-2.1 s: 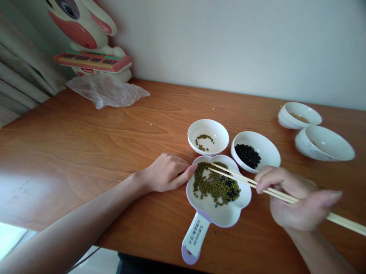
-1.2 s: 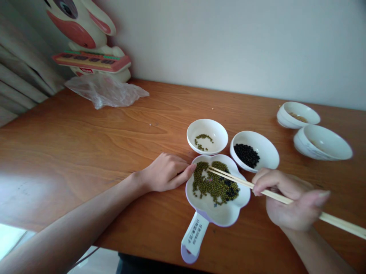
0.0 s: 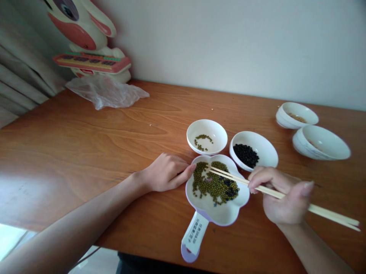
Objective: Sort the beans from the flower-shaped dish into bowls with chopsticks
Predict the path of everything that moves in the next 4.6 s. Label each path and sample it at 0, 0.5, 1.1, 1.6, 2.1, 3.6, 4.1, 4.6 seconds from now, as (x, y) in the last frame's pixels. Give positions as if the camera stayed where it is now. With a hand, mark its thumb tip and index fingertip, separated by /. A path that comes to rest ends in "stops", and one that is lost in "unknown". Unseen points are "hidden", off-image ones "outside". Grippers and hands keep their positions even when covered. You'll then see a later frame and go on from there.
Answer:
pair of wooden chopsticks: (268, 191) (271, 192) (267, 193) (271, 194) (268, 192) (273, 134) (245, 155) (251, 150)
right hand: (311, 186)/(253, 192) (320, 190)/(256, 193) (306, 188)/(251, 195) (310, 188)/(254, 195) (293, 180)/(253, 193) (246, 117)/(251, 146) (219, 147)/(242, 162) (228, 136)/(242, 167)

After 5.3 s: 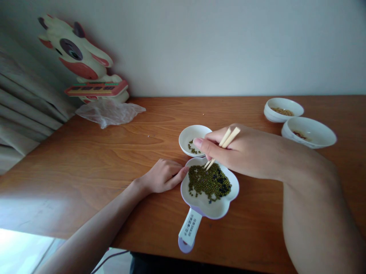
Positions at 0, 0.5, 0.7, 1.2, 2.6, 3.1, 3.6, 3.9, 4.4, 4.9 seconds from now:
pair of wooden chopsticks: (220, 149) (218, 148) (216, 150) (215, 149) (209, 150) (232, 132) (265, 107) (263, 113) (221, 142) (220, 142)
right hand: (200, 141)/(220, 160) (198, 135)/(220, 163) (197, 135)/(218, 162) (192, 133)/(217, 165) (187, 134)/(210, 165) unknown

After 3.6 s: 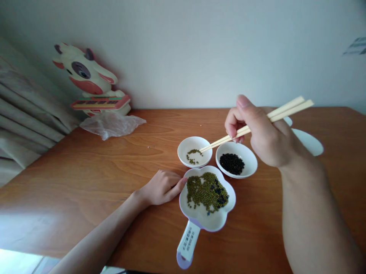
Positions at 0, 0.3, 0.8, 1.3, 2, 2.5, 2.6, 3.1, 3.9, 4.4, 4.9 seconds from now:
pair of wooden chopsticks: (249, 129) (248, 134) (215, 157) (215, 156) (214, 160) (212, 160) (212, 160) (211, 162) (207, 162) (234, 145) (232, 145)
right hand: (235, 98)/(235, 138) (235, 106)/(240, 144) (196, 139)/(220, 164) (198, 140)/(218, 165) (197, 141)/(218, 168) (195, 148)/(218, 168) (195, 149)/(218, 168) (194, 153)/(217, 173) (189, 148)/(214, 166) (211, 121)/(220, 156) (214, 126)/(225, 155)

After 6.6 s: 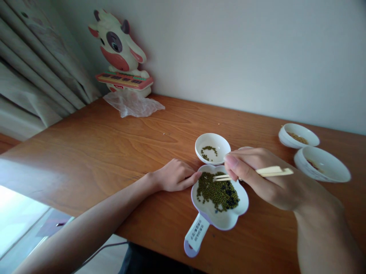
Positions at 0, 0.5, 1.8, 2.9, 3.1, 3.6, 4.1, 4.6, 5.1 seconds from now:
pair of wooden chopsticks: (248, 175) (247, 175) (245, 176) (278, 161) (286, 152) (270, 163) (253, 169) stops
right hand: (225, 164)/(244, 181) (222, 165)/(240, 181) (221, 167)/(236, 185) (298, 129)/(283, 163) (315, 119)/(287, 153) (251, 146)/(260, 171) (231, 160)/(243, 176) (234, 159)/(243, 181) (231, 162)/(242, 179)

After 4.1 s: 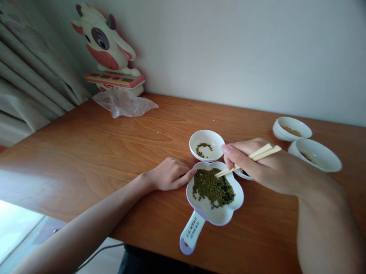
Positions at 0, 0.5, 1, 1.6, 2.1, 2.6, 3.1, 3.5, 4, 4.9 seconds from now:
right hand: (224, 156)/(236, 171) (227, 154)/(237, 176) (224, 157)/(236, 174) (219, 156)/(233, 175) (219, 155)/(233, 175) (221, 151)/(233, 174) (218, 151)/(232, 174) (225, 147)/(236, 173) (217, 153)/(230, 174) (218, 150)/(231, 174)

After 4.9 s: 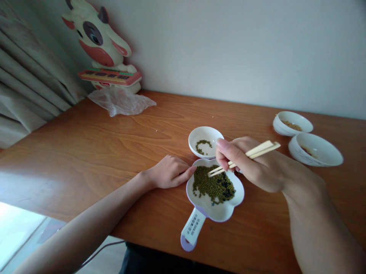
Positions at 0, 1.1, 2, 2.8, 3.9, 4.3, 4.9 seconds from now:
pair of wooden chopsticks: (240, 161) (239, 161) (241, 160) (238, 160) (238, 161) (242, 158) (275, 142)
right hand: (217, 146)/(231, 170) (217, 147)/(231, 171) (219, 144)/(233, 170) (217, 148)/(231, 171) (218, 147)/(231, 171) (224, 143)/(235, 169) (281, 113)/(258, 149)

